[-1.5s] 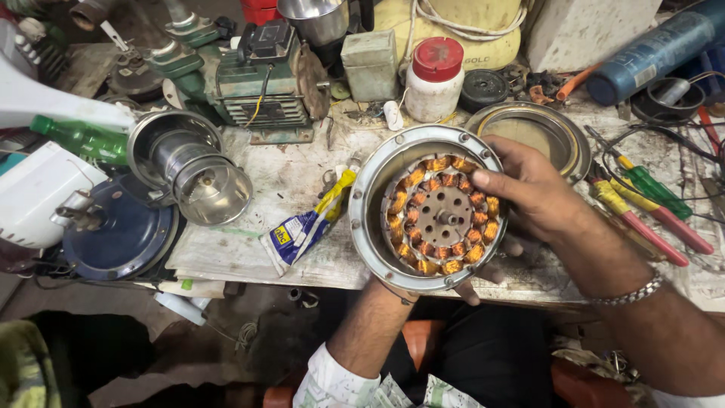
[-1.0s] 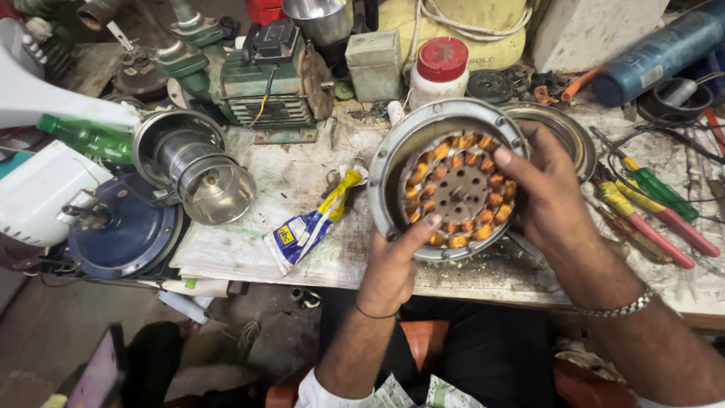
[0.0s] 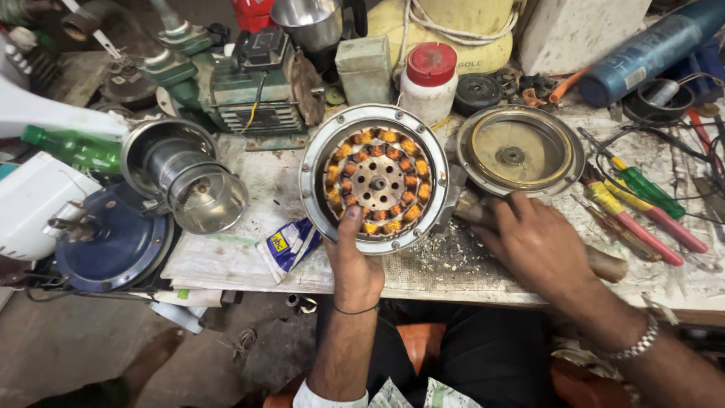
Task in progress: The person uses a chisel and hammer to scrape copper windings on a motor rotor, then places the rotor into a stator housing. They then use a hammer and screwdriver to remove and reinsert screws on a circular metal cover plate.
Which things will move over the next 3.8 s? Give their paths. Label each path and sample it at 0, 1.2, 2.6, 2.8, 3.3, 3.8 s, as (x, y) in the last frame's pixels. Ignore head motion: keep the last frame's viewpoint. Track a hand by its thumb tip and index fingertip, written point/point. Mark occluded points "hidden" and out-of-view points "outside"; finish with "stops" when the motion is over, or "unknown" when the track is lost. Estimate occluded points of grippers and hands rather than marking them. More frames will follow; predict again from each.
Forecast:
cream motor cover with shaft and copper windings: (375, 179) (374, 171) (362, 161) (369, 161) (375, 167) (451, 195)
round metal motor housing: (519, 153) (516, 153) (449, 230) stops
wooden-handled hammer: (532, 232) (689, 186) (681, 178) stops
dark sandpaper piece: hidden (506, 226) (534, 226) (536, 225) (557, 179) hidden
left hand: (356, 213)/(343, 184) (364, 207)/(344, 179) (367, 204)/(336, 174) (372, 206)/(341, 174) (390, 213)/(357, 180) (436, 235)/(417, 185)
right hand: (477, 236)/(495, 207) (557, 154)/(578, 159) (535, 229)/(546, 196) (532, 233)/(547, 215) (551, 189)/(552, 166) (511, 135)/(489, 135)

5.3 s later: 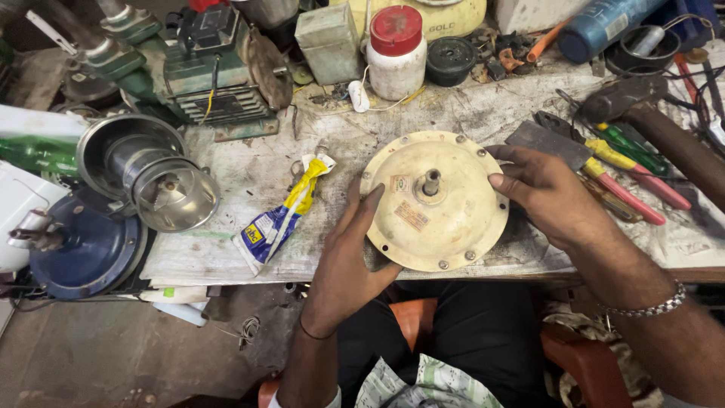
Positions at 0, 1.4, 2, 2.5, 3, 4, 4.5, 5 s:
cream motor cover with shaft and copper windings: (434, 201) (437, 188) (429, 183) (431, 184) stops
left hand: (399, 265)/(378, 184) (401, 264)/(372, 169) (371, 232)/(364, 145) (409, 254)/(365, 160) (420, 253)/(374, 168) (430, 255)/(371, 161) (439, 222)/(382, 135) (457, 184)/(406, 133)
right hand: (491, 183)/(485, 156) (495, 179)/(491, 156) (491, 205)/(511, 184) (490, 204)/(494, 161) (487, 196)/(493, 165) (486, 210)/(497, 151) (490, 192)/(491, 143) (485, 188)/(484, 146)

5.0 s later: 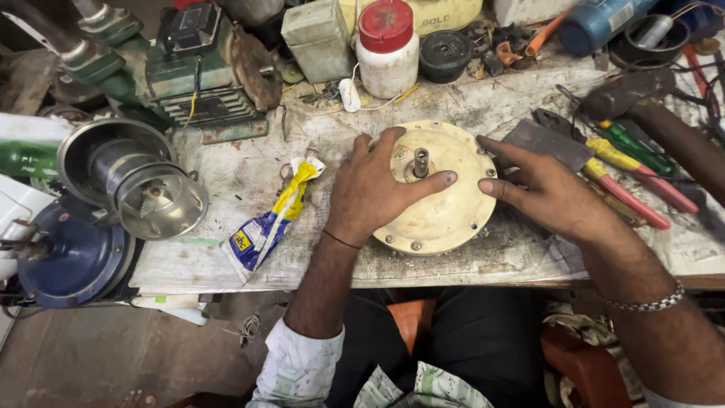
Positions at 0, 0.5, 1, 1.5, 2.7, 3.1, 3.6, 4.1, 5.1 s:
wooden-handled hammer: (663, 127) (663, 127) (653, 118) (673, 85) (484, 119) (488, 124) (526, 40) (524, 13) (489, 63)
left hand: (452, 185)/(400, 131) (449, 193)/(402, 133) (450, 191)/(403, 131) (461, 208)/(406, 130) (464, 203)/(413, 112) (463, 204)/(412, 109) (461, 205)/(409, 127) stops
right hand: (483, 188)/(482, 143) (478, 197)/(481, 152) (657, 147)/(679, 132) (666, 104)/(687, 89) (526, 157)/(491, 94) (533, 163)/(500, 102) (545, 99)/(519, 25) (563, 113)/(527, 60) (509, 140)/(465, 96)

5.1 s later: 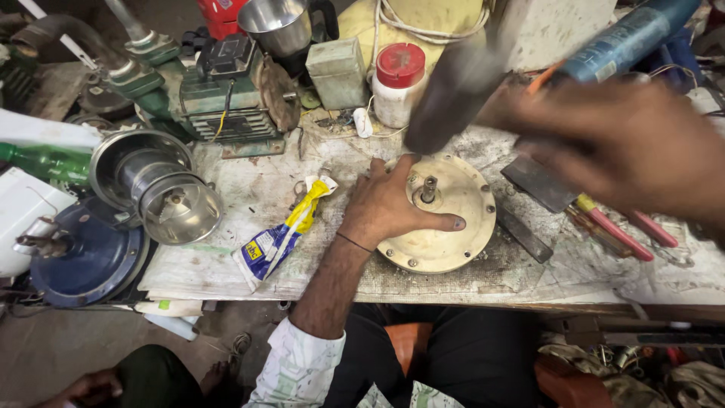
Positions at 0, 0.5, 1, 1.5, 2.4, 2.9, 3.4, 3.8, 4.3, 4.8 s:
wooden-handled hammer: (493, 104) (467, 152) (460, 157) (481, 149) (473, 157) (484, 150) (486, 131) (485, 151) (506, 155) (585, 147)
left hand: (459, 231)/(414, 158) (456, 230)/(416, 158) (461, 235)/(432, 182) (458, 230)/(415, 156) (458, 231)/(418, 153) (457, 231)/(414, 158) (450, 229)/(403, 158) (461, 229)/(419, 155) (457, 229)/(408, 158) (454, 231)/(406, 161)
right hand: (508, 172)/(469, 130) (503, 172)/(468, 126) (515, 186)/(475, 150) (543, 185)/(505, 140) (535, 190)/(503, 151) (530, 184)/(487, 134) (538, 157)/(511, 118) (543, 193)/(509, 145) (531, 184)/(489, 131) (591, 173)/(610, 146)

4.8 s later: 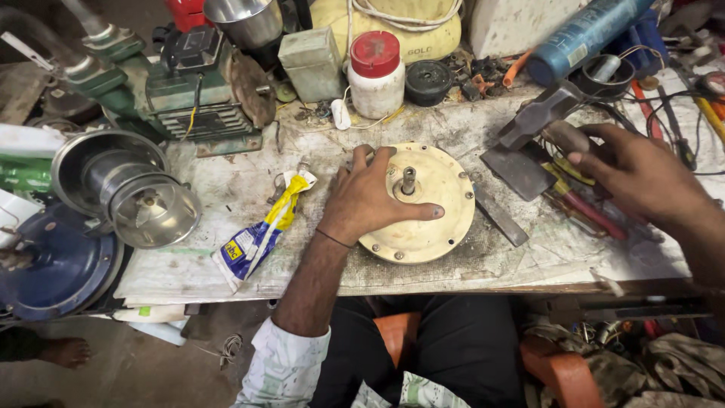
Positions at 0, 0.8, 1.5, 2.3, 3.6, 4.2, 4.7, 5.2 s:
wooden-handled hammer: (561, 130) (543, 131) stops
yellow and blue tube: (263, 230) (263, 230) (263, 230) (263, 230) (263, 230) (263, 230) (263, 230) (276, 211)
amber-handled screwdriver: (575, 215) (582, 216) (588, 217) hidden (494, 243) (476, 263) (557, 189) (549, 183)
left hand: (438, 220)/(388, 152) (436, 232)/(391, 152) (442, 242)/(395, 155) (440, 241)/(388, 157) (448, 239)/(390, 162) (446, 240)/(386, 163) (363, 213)/(322, 172) (280, 226)/(267, 215)
right hand: (568, 156)/(586, 129) (575, 186)/(578, 180) (593, 235)/(596, 202) (494, 282)/(473, 252) (482, 271)/(510, 237) (483, 285)/(483, 245) (553, 200)/(569, 186) (565, 180)/(561, 172)

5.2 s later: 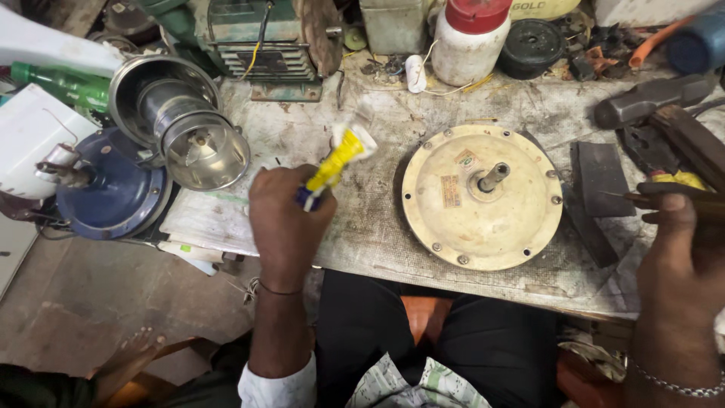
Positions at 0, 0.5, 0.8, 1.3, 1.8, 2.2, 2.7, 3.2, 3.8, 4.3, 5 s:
yellow and blue tube: (326, 172) (267, 168) stops
amber-handled screwdriver: (668, 202) (665, 203) (667, 200) (669, 202) (680, 204) (665, 209) (605, 240) (578, 245) (542, 246) (541, 240) (548, 241)
left hand: (325, 187)/(313, 173) (328, 171)/(324, 154) (347, 174)/(336, 164) (354, 182)/(350, 174) (511, 263)/(506, 259) (506, 262)/(513, 251) (512, 263)/(517, 250) (506, 259)/(508, 249) (510, 264)/(512, 248) (512, 263)/(509, 245) (331, 170)/(333, 151)
right hand: (673, 196)/(667, 185) (667, 194)/(665, 181) (665, 192)/(672, 178) (665, 196)/(696, 182) (655, 209)/outside (634, 209)/(719, 185) (573, 248)/(642, 207) (555, 255)/(610, 205) (532, 259)/(552, 221) (531, 261)/(541, 215) (547, 263)/(556, 223)

